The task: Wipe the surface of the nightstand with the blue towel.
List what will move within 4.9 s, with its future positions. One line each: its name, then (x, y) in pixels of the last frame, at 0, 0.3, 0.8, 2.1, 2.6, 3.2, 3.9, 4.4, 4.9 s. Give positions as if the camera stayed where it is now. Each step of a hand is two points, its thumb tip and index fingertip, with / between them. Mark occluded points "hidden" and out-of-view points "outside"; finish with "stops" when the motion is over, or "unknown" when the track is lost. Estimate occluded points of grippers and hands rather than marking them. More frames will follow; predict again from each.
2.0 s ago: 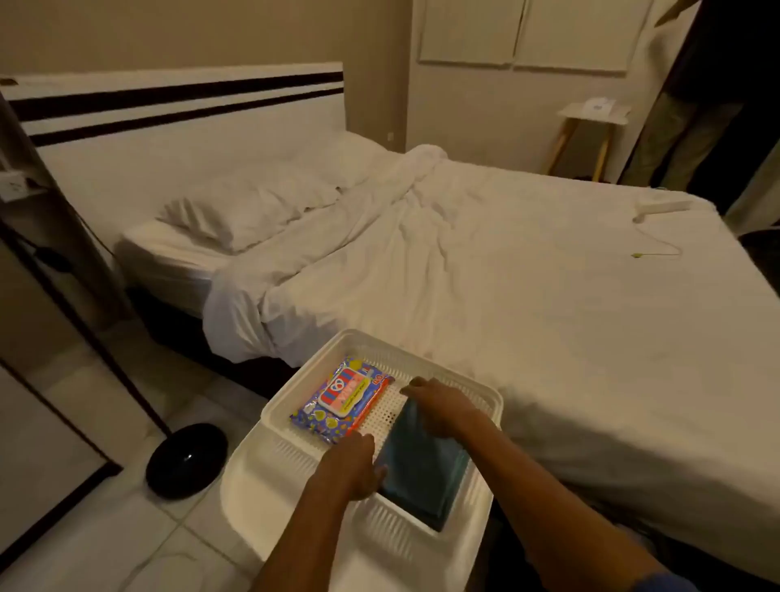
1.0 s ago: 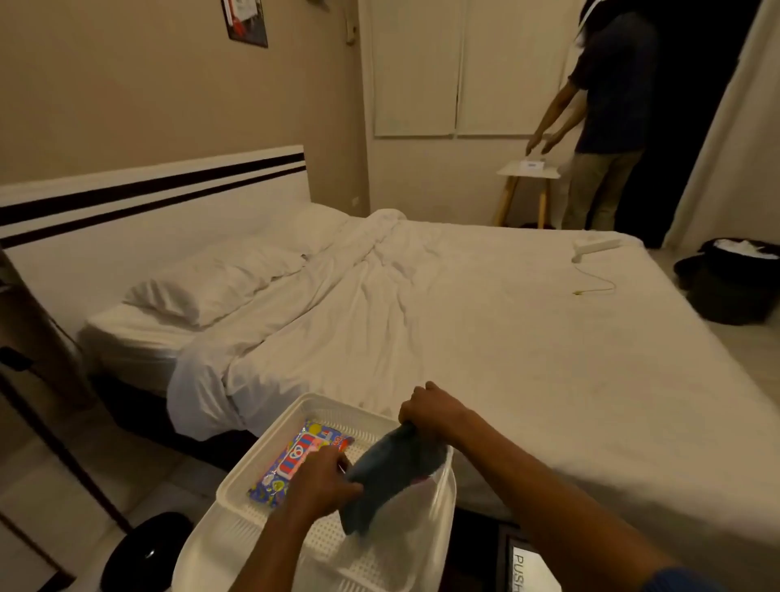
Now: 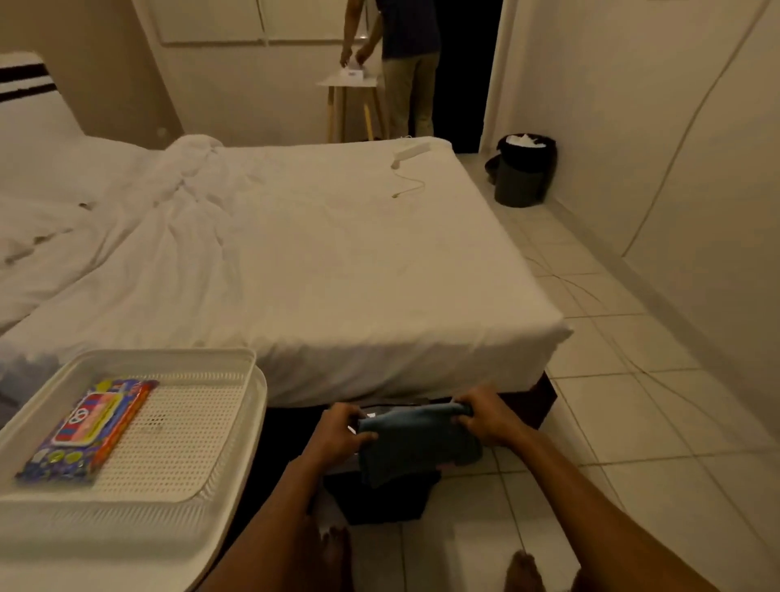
blue towel: (418, 442) (428, 449) (420, 437) (406, 420) (407, 424) (408, 427) (409, 432) (409, 422) (407, 426)
left hand: (374, 438)/(366, 429) (391, 444)/(378, 438) (389, 414)/(376, 413) (368, 425)/(359, 400) stops
right hand: (456, 420)/(455, 422) (462, 431)/(456, 429) (447, 413)/(447, 406) (387, 419)/(396, 390) (378, 440)/(394, 406) (382, 435)/(395, 404) (388, 443)/(400, 413) (389, 429)/(398, 399) (383, 431)/(391, 402)

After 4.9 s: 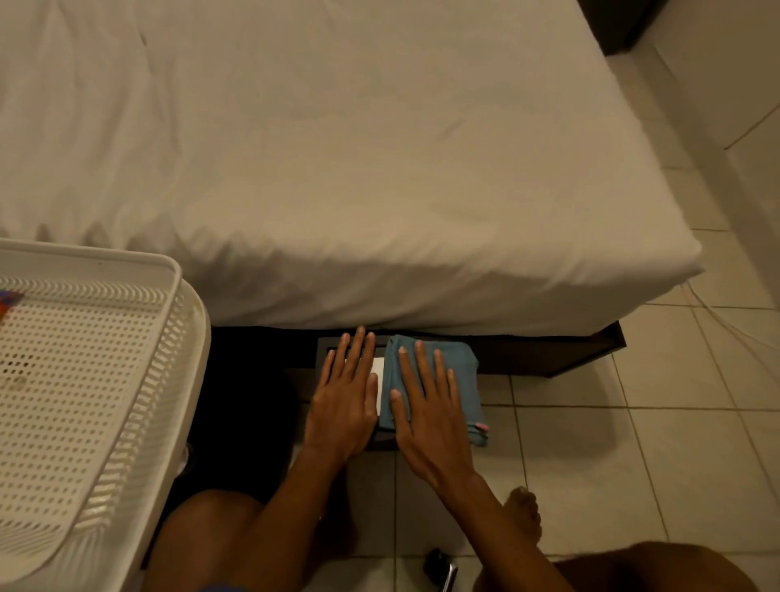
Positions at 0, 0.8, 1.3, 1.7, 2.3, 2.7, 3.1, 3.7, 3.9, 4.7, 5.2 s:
blue towel: (431, 387) (438, 386) (439, 394) (443, 395) (445, 390) (448, 396) (449, 394) (451, 391) (450, 389) (447, 369) (446, 372)
left hand: (372, 374)/(365, 335) (371, 371)/(364, 333) (374, 375)/(365, 335) (374, 375)/(366, 334) (377, 373)/(369, 333) (379, 375)/(374, 335) (379, 373)/(372, 333) (381, 367)/(372, 328) (380, 362)/(373, 323) (380, 351)/(376, 312) (380, 349)/(376, 310)
right hand: (395, 390)/(410, 348) (403, 381)/(416, 341) (405, 399)/(418, 356) (415, 402)/(432, 362) (415, 383)/(436, 344) (417, 392)/(440, 352) (420, 386)/(442, 347) (418, 393)/(439, 354) (416, 390)/(439, 351) (414, 364)/(434, 327) (418, 377)/(425, 338)

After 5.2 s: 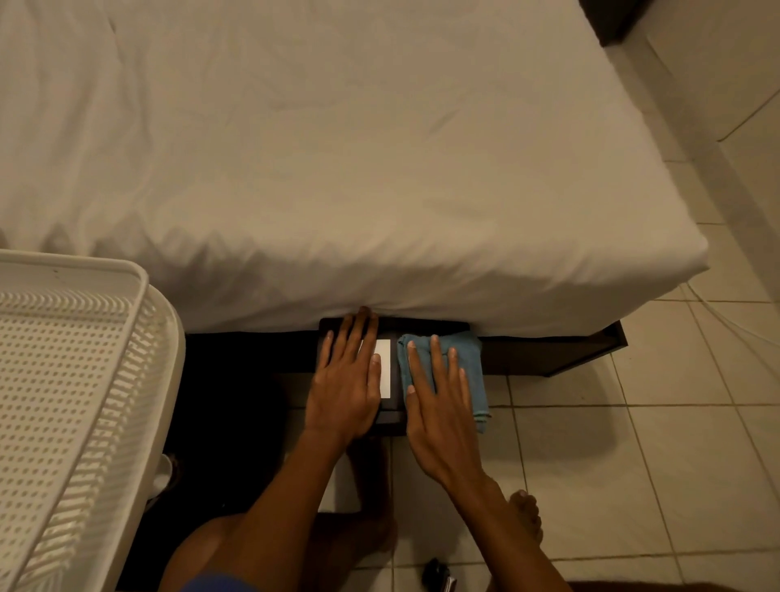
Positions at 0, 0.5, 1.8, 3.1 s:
blue towel: (444, 380) (443, 373) (456, 375) (461, 420)
right hand: (413, 386)/(421, 343) (408, 377)/(422, 334) (449, 357)/(454, 337) (465, 396)/(467, 369)

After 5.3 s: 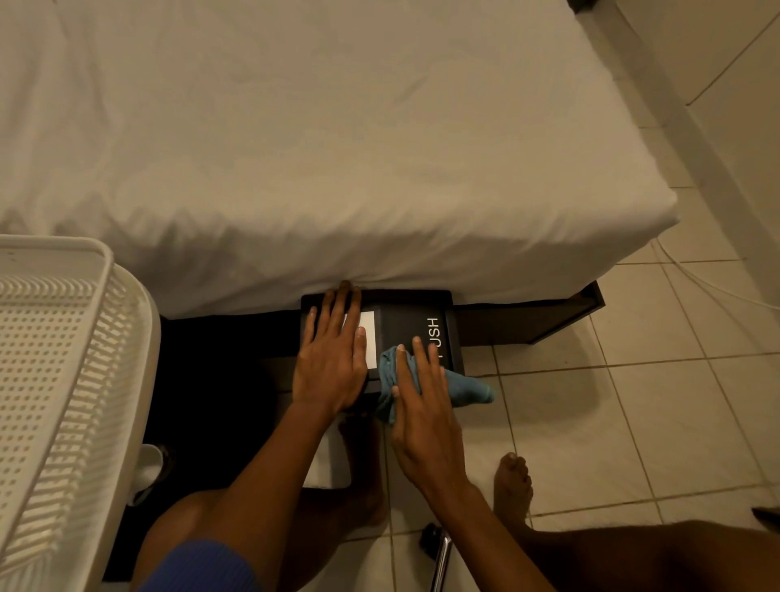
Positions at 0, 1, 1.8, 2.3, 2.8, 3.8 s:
blue towel: (424, 386) (417, 370) (423, 364) (419, 369) (421, 368) (426, 362)
right hand: (396, 389)/(405, 348) (392, 352)/(402, 311) (388, 344)/(410, 299) (396, 357)/(397, 315) (391, 348)/(391, 307) (395, 353)/(388, 312)

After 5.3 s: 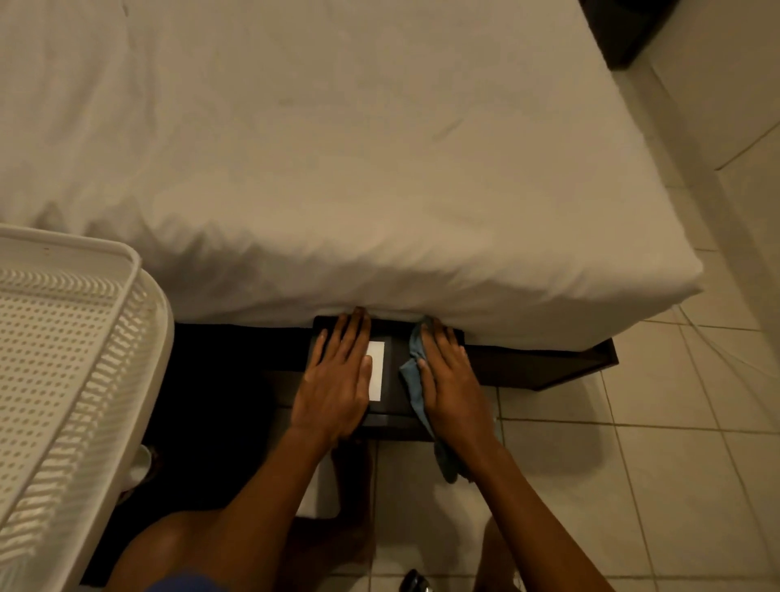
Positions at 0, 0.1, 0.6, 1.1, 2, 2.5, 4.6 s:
blue towel: (427, 393) (431, 392) (441, 400) (437, 411) (432, 424) (426, 404) (423, 412)
right hand: (422, 358)/(428, 322) (430, 360)/(439, 325) (430, 363)/(441, 336) (426, 389)/(448, 368) (415, 409)/(432, 376) (426, 374)/(436, 338) (404, 380)/(414, 344)

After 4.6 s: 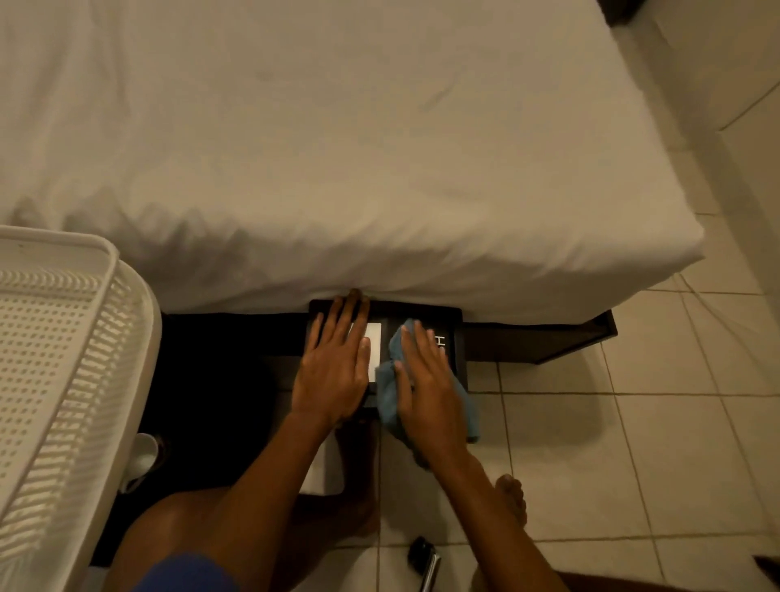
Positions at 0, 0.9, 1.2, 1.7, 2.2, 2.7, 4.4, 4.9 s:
right hand: (401, 362)/(409, 325) (432, 374)/(451, 343) (436, 366)/(454, 336) (440, 353)/(455, 325) (442, 349)/(458, 321) (403, 340)/(406, 308) (421, 374)/(424, 339) unknown

